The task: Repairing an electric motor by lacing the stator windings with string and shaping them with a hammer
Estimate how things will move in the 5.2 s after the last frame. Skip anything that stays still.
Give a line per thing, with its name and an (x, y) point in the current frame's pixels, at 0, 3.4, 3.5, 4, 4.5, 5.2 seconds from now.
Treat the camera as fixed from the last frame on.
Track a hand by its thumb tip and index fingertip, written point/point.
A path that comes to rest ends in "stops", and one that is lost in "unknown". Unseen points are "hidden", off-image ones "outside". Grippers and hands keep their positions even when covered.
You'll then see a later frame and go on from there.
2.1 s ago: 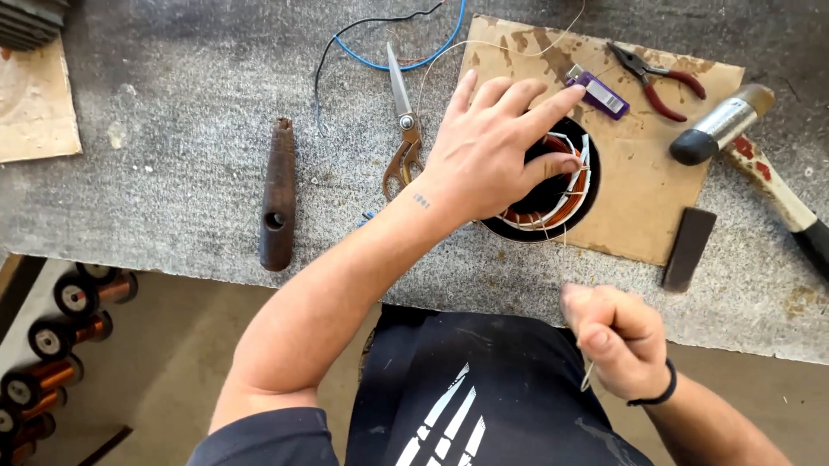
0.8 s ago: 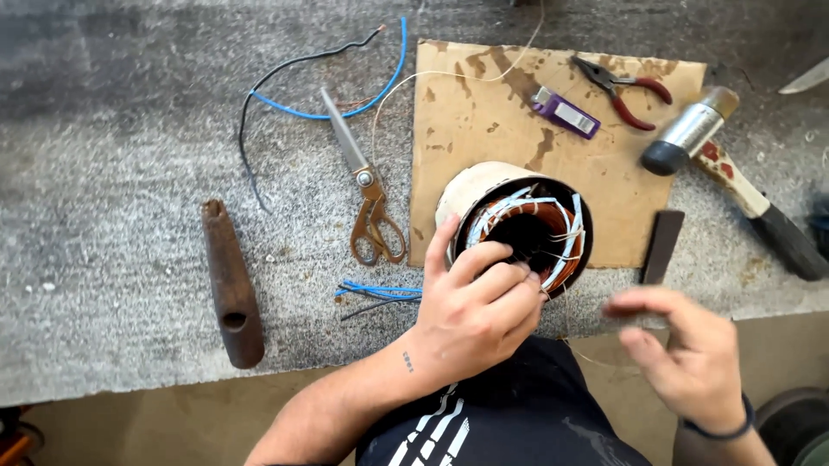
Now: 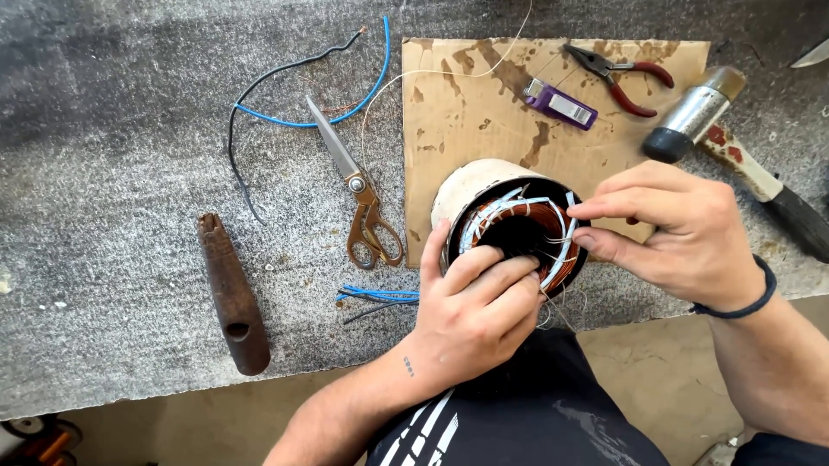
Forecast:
motor stator with copper windings: (510, 230) (483, 248) (473, 263) (513, 251) (513, 251) (517, 258)
left hand: (538, 285)/(528, 290) (536, 297)/(536, 283) (504, 321)/(526, 315) (542, 306)/(549, 291) (539, 305)/(550, 283) (547, 310)/(563, 290)
right hand: (574, 236)/(577, 211) (571, 237)/(542, 227) (545, 270)/(573, 267) (568, 254)/(595, 263) (573, 263)/(571, 222) (569, 253)/(572, 220)

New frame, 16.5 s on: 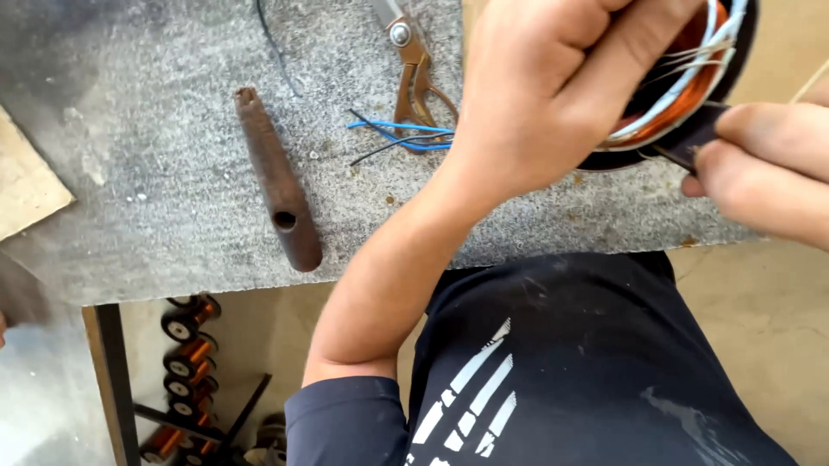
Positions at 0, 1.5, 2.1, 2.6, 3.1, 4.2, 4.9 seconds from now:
motor stator with copper windings: (654, 71) outside (642, 5) (621, 41) (622, 40) (568, 29) (567, 38)
white lacing string: (806, 88) outside outside (728, 150) (663, 235) (641, 78) (613, 212)
flat dark wedge tool: (686, 140) outside stops
left hand: outside/(570, 68) outside/(816, 91) (767, 145)/outside (672, 184)/(628, 85) (664, 163)/(617, 96) (596, 124)/(593, 120) (615, 168)/(605, 124)
right hand: (727, 169)/(723, 147) (750, 216)/(807, 191) outside unknown

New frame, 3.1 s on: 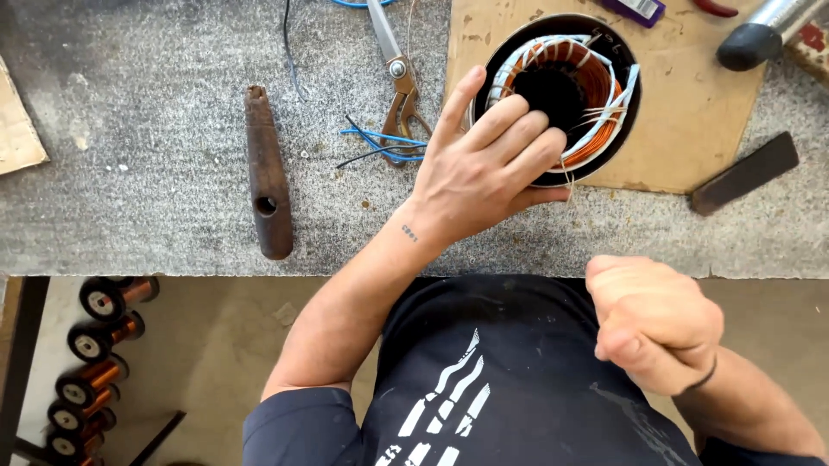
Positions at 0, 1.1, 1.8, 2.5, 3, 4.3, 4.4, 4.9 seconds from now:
motor stator with copper windings: (557, 101) (524, 88) (522, 94) (551, 105) (560, 104) (550, 101) (544, 100) (535, 124)
white lacing string: (574, 227) (568, 127) (545, 223) (615, 163) (789, 233) (606, 166) (608, 186) (590, 205)
left hand: (581, 190)/(553, 138) (537, 152)/(535, 149) (548, 186)/(543, 155) (572, 197)/(556, 164) (573, 192)/(556, 162) (564, 187)/(555, 162) (560, 183)/(550, 160) (592, 190)/(550, 187)
right hand: (610, 341)/(607, 357) (669, 154)/(623, 120) (561, 134)/(603, 134) (656, 159)/(604, 179) outside (612, 192)/(628, 194) (628, 231)/(609, 227) (571, 41)/(543, 127)

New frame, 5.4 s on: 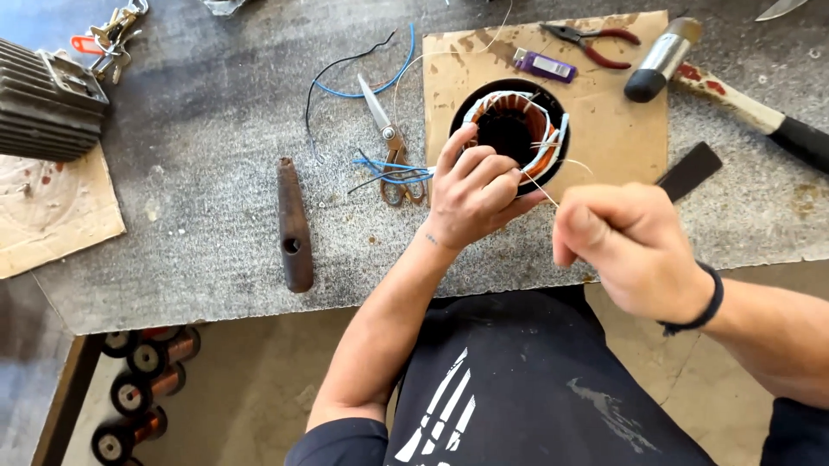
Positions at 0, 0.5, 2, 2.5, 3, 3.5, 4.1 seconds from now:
motor stator with copper windings: (510, 137) (507, 129) (492, 122) (493, 133) (494, 131) (506, 136) (506, 136)
white lacing string: (547, 194) (531, 211) hidden hidden hidden (506, 179) (493, 181)
flat dark wedge tool: (686, 173) (686, 173) (686, 173) (686, 173) (686, 173) (677, 180) (701, 204)
left hand: (549, 192)/(513, 186) (536, 189)/(505, 174) (547, 63)/(506, 100) (559, 110)/(525, 145) (547, 120)/(503, 148) (538, 244)/(479, 251) (518, 249)/(469, 260)
right hand: (567, 215)/(563, 265) (538, 293)/(533, 310) (531, 124)/(493, 70) (526, 120)/(500, 94) (499, 133)/(495, 96) (663, 207)/(712, 137) (748, 211)/(746, 190)

